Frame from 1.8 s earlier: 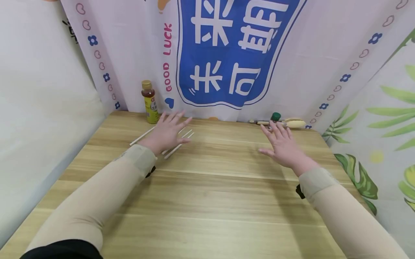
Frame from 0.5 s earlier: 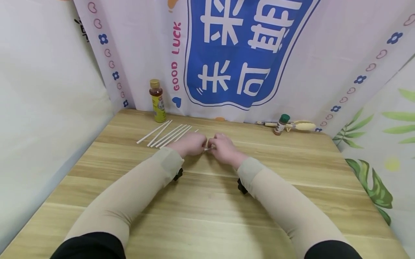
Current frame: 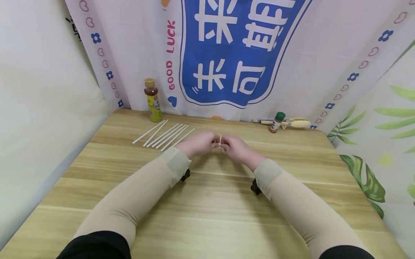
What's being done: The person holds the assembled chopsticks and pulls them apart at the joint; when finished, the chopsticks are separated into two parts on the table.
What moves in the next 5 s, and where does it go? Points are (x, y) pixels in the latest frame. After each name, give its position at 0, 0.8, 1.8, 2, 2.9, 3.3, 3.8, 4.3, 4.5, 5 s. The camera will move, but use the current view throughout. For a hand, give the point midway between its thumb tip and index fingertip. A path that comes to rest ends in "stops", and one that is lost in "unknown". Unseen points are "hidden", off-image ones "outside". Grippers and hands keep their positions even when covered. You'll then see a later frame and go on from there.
white chopstick with thick handle: (178, 140) (178, 140) (178, 140) (178, 140) (178, 140) (178, 140) (178, 140) (178, 140) (182, 135) (189, 136)
left hand: (213, 146) (218, 149) (218, 154) (217, 153) (215, 149) (215, 150) (215, 151) (176, 137) (173, 139) (181, 139)
right hand: (216, 146) (219, 149) (220, 153) (221, 152) (238, 152) stops

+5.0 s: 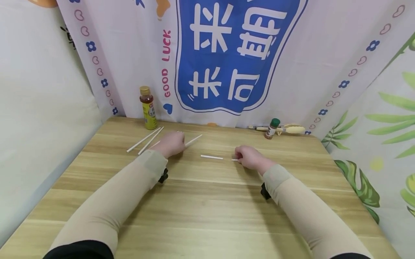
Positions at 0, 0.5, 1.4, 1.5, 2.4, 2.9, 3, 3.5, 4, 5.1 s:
white chopstick with thick handle: (185, 145) (212, 145) (215, 150) (212, 148) (214, 161) stops
white chopstick with thick handle: (169, 145) (169, 145) (169, 145) (169, 145) (169, 145) (169, 145) (169, 145) (172, 144) (174, 142) (215, 156)
thin white chopstick tip: hidden hidden (232, 148) (241, 145) (237, 165) (238, 166) (238, 166) (238, 166) (238, 166) hidden
left hand: (177, 146) (204, 146) (215, 153) (212, 149) (209, 162) (209, 163) (210, 163) (184, 147) (164, 146) (210, 157)
right hand: (232, 160) (220, 146) (224, 149) (229, 144) (231, 165) (233, 166) (233, 166) (234, 166) (234, 166) (217, 157)

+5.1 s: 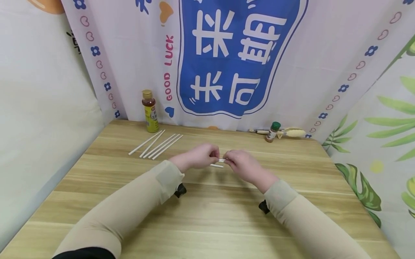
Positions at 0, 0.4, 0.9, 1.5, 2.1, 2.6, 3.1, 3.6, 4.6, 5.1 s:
white chopstick with thick handle: (216, 158) (220, 160) (211, 154) (215, 170) (218, 170) (213, 171) stops
white chopstick with thick handle: (167, 147) (167, 147) (167, 147) (167, 147) (167, 147) (167, 147) (167, 147) (173, 147) (218, 161) (221, 162)
thin white chopstick tip: hidden hidden (236, 156) (240, 175) (240, 175) (240, 175) (240, 175) (240, 175) hidden hidden
left hand: (212, 160) (216, 162) (209, 156) (209, 171) (211, 171) (197, 159) (162, 147) (163, 149) (213, 162) (219, 165)
right hand: (218, 160) (218, 162) (227, 158) (234, 175) (235, 175) (235, 175) (235, 175) (235, 175) (219, 162) (219, 163)

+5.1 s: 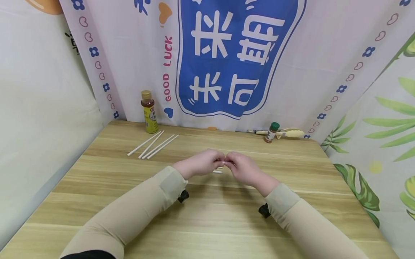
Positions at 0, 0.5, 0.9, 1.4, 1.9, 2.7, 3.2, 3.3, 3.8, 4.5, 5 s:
white chopstick with thick handle: (220, 163) (221, 162) (213, 163) (216, 176) (216, 177) (211, 176) stops
white chopstick with thick handle: (163, 147) (163, 147) (163, 147) (163, 147) (163, 147) (163, 147) (165, 145) (168, 145) (204, 149) (221, 166) (221, 168)
thin white chopstick tip: hidden hidden (238, 163) (241, 180) (240, 181) (241, 182) (240, 181) (240, 181) (245, 182) stops
left hand: (218, 165) (218, 165) (210, 165) (207, 175) (207, 175) (165, 146) (156, 148) (158, 147) (192, 152) (217, 169) (218, 170)
right hand: (219, 164) (221, 163) (230, 164) (237, 180) (236, 181) (236, 181) (237, 181) (236, 180) (224, 161) (220, 167) (220, 168)

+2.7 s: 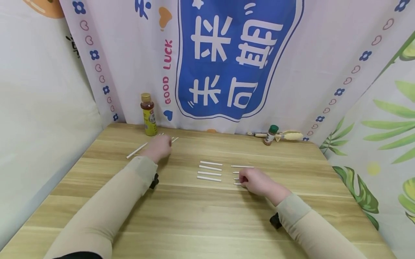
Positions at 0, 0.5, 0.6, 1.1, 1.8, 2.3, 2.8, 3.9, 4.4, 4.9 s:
white chopstick with thick handle: (171, 142) (165, 148) (168, 148) (204, 152) (220, 169) (220, 171) (220, 170) (210, 151) (216, 156) (217, 159)
thin white chopstick tip: hidden hidden hidden hidden hidden hidden hidden (247, 151) (234, 158) (233, 160)
left hand: (164, 149) (155, 151) (158, 150) (192, 154) (216, 172) (217, 173) (217, 174) (205, 154) (210, 159) (211, 159)
right hand: (236, 183) (236, 183) (236, 183) (224, 163) (219, 170) (219, 170) (219, 171) (240, 152) (228, 158) (229, 161)

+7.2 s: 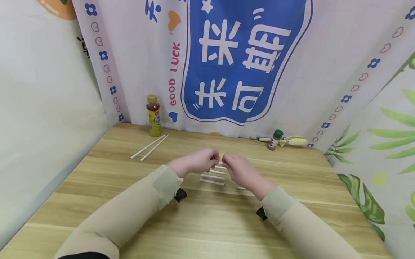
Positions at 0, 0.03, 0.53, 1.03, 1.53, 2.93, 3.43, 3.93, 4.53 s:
white chopstick with thick handle: (217, 161) (217, 161) (222, 172) (223, 175) (210, 178) (212, 187) stops
white chopstick with thick handle: (155, 147) (155, 147) (155, 147) (155, 147) (155, 147) hidden (159, 145) (173, 146) (222, 172)
thin white chopstick tip: hidden hidden hidden hidden (248, 180) (244, 194) stops
left hand: (212, 164) (213, 164) (218, 177) (216, 177) (203, 179) (167, 145) (149, 149) (165, 150) (215, 172)
right hand: (217, 164) (217, 164) (219, 174) (226, 175) (241, 180) (241, 194) (241, 194) (236, 184) (223, 173)

